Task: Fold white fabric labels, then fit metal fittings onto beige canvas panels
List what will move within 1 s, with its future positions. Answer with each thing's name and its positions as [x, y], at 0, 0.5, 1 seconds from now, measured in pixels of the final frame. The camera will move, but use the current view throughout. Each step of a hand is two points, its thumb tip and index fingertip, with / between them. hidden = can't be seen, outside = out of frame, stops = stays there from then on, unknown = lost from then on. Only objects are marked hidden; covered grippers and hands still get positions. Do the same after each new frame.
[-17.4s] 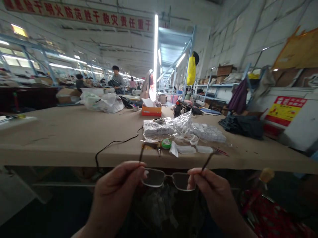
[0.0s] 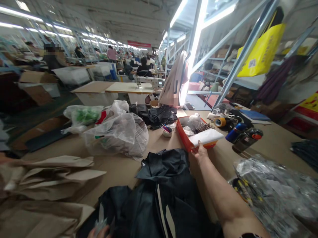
white paper sheet: [206, 138] [210, 114] [197, 140]
right hand: [198, 140]/[198, 141] [204, 127]/[205, 125] [188, 150]/[190, 140]

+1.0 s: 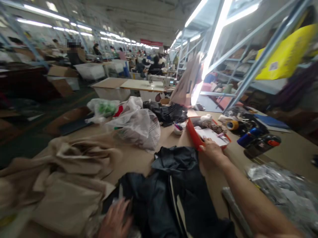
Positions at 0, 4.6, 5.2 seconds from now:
right hand: [203, 145]/[205, 137] outside outside/[51, 236]

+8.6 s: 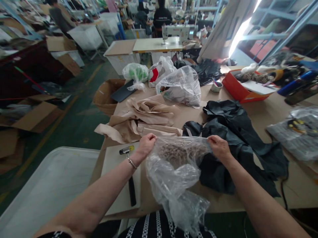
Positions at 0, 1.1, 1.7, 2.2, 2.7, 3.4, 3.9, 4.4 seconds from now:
clear plastic bag of fittings: [176, 169] [189, 128] [201, 115] [193, 120] stops
black-handled mallet: [130, 175] [130, 175] [130, 175] [130, 175] [140, 180] [151, 168] [159, 160] [159, 160]
beige canvas panel: [118, 130] [118, 130] [118, 130] [118, 130] [118, 130] [118, 131] [90, 149] [114, 201]
left hand: [157, 138]/[157, 141] [166, 81]/[167, 87] [186, 64]/[186, 66] [123, 140]/[125, 143] [140, 178]/[143, 178] [106, 182]/[111, 183] [90, 159]/[98, 155] [75, 193]/[81, 192]
right hand: [207, 139]/[206, 142] [232, 85]/[234, 86] unknown

